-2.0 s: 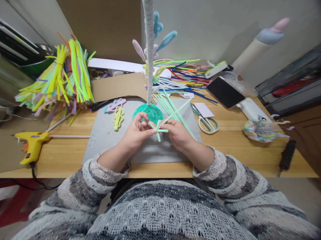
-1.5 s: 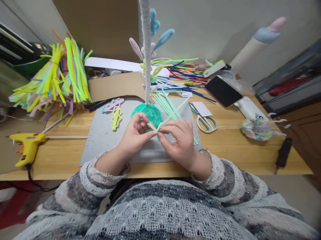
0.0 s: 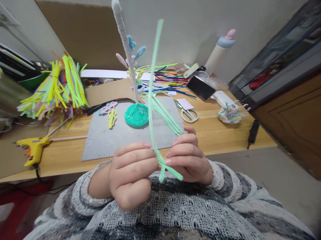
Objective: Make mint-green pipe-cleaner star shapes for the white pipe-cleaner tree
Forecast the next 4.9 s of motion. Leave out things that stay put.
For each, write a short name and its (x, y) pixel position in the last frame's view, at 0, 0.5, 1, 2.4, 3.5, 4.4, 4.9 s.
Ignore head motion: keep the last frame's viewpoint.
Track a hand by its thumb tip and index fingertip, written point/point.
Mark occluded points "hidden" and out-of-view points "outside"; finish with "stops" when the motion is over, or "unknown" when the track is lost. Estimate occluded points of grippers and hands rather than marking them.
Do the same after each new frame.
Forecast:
mint-green pipe-cleaner star with a long tail: (162, 164) (155, 132) (153, 130) (143, 111) (143, 116) stops
left hand: (154, 170)/(144, 183) (153, 135)/(147, 127) (152, 133)/(148, 135) (144, 113)/(141, 113) (143, 115)/(142, 119) (144, 116)/(144, 117) (142, 116)/(141, 116)
right hand: (169, 162)/(165, 168) (155, 135)/(156, 133) (153, 131)/(153, 132) (143, 112)/(144, 113) (142, 117)/(143, 119) (149, 107)/(150, 110) (161, 101)/(162, 106)

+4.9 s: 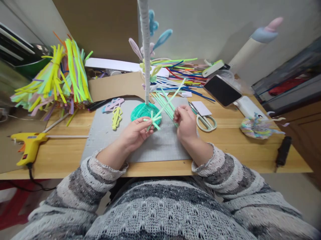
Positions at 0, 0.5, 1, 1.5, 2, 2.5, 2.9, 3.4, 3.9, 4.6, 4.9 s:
mint-green pipe-cleaner star with a long tail: (153, 121) (159, 127) (155, 124) (156, 122) (155, 121) (151, 119) (146, 117) (152, 126) (153, 125) (154, 126) (156, 127)
left hand: (153, 121)/(151, 120) (159, 130)/(158, 132) (155, 126)/(153, 126) (154, 122)/(152, 124) (157, 123)/(153, 124) (154, 120)/(150, 121) (148, 114)/(142, 118) (155, 124)/(147, 125) (154, 122)/(149, 125) (155, 129)/(152, 128) (156, 131)/(153, 130)
right hand: (178, 104)/(178, 111) (162, 126)/(159, 126) (159, 129)/(156, 128) (156, 125)/(158, 125) (155, 124)/(157, 125) (155, 128)/(155, 130) (158, 136)/(150, 138) (155, 129)/(153, 131) (156, 128)/(156, 131) (156, 127)/(156, 129) (156, 124)/(158, 126)

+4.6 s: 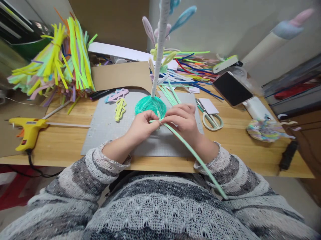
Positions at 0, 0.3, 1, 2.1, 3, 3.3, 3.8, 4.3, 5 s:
left hand: (161, 124)/(158, 122) (162, 125)/(158, 125) (167, 124)/(163, 124) (165, 127)/(162, 127) (161, 119)/(160, 116) (163, 120)/(160, 120) (164, 118)/(160, 123) (166, 121)/(162, 122) (162, 123)/(161, 123)
right hand: (162, 121)/(161, 123) (163, 119)/(164, 120) (164, 118)/(167, 120) (163, 121)/(167, 122) (165, 120)/(169, 122) (162, 125)/(165, 126) (163, 123)/(163, 125) (163, 120)/(166, 121) (160, 120)/(161, 121)

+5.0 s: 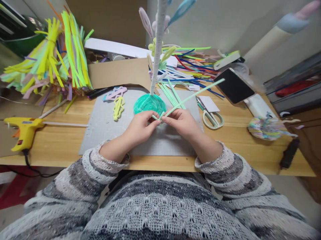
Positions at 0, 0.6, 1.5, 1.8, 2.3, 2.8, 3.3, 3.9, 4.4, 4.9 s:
mint-green pipe-cleaner star with a long tail: (160, 119) (161, 118) (162, 117) (161, 117) (157, 113) (161, 115) (159, 115) (160, 112) (158, 113) (158, 114)
left hand: (161, 121)/(160, 122) (163, 121)/(161, 121) (160, 116)/(157, 113) (163, 118)/(157, 118) (159, 112)/(155, 111) (162, 117)/(159, 113) (160, 115)/(157, 113) (157, 110)/(158, 111) (161, 114)/(158, 116) (161, 114)/(156, 117)
right hand: (159, 119)/(160, 120) (162, 119)/(163, 121) (169, 113)/(167, 123) (166, 116)/(164, 118) (161, 121)/(157, 122) (166, 115)/(166, 119) (163, 117)/(165, 122) (165, 114)/(166, 118) (162, 118)/(164, 122) (161, 122)/(158, 121)

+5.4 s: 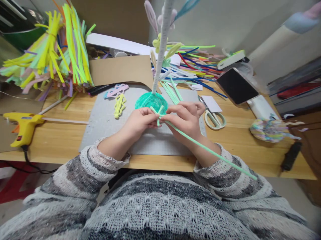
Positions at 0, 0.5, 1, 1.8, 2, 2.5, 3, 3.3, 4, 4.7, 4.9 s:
mint-green pipe-cleaner star with a long tail: (159, 116) (160, 115) (161, 117) (162, 119) (162, 119) (167, 125) (168, 125) (167, 122) (163, 114) (170, 114) (172, 111)
left hand: (163, 115)/(156, 118) (162, 113)/(159, 117) (164, 120)/(160, 120) (164, 120)/(160, 122) (163, 120)/(160, 122) (169, 128)/(165, 128) (168, 128)/(165, 126) (169, 125)/(165, 123) (165, 117)/(157, 118) (172, 123)/(164, 120) (168, 120)/(162, 122)
right hand: (163, 118)/(162, 120) (165, 119)/(163, 122) (164, 119)/(164, 121) (164, 116)/(167, 117) (165, 117)/(167, 119) (168, 118)/(171, 119) (168, 117)/(172, 117) (168, 121)/(169, 123) (168, 116)/(168, 115) (171, 113)/(172, 117) (173, 111)/(175, 115)

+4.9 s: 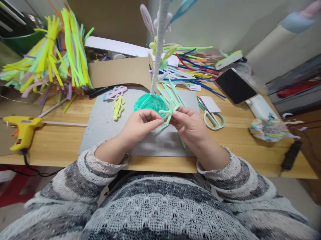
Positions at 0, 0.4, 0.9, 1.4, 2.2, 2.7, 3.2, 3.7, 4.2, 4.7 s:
mint-green pipe-cleaner star with a long tail: (170, 113) (168, 114) (173, 111) (163, 120) (162, 120) (160, 122) (159, 121) (159, 119) (159, 121) (161, 120)
left hand: (166, 121)/(161, 123) (169, 126)/(161, 127) (166, 129)/(165, 134) (161, 122)/(162, 122) (161, 120)/(161, 122) (162, 120)/(159, 121) (161, 117)/(155, 119) (159, 115)/(155, 116) (160, 116)/(155, 118) (159, 119)/(153, 122)
right hand: (171, 112)/(173, 116) (168, 114)/(171, 116) (178, 101)/(184, 105) (160, 118)/(166, 121) (161, 121)/(164, 121) (159, 125)/(163, 124) (159, 120)/(160, 122) (159, 121)/(159, 122) (157, 122)/(158, 123) (161, 123)/(160, 122)

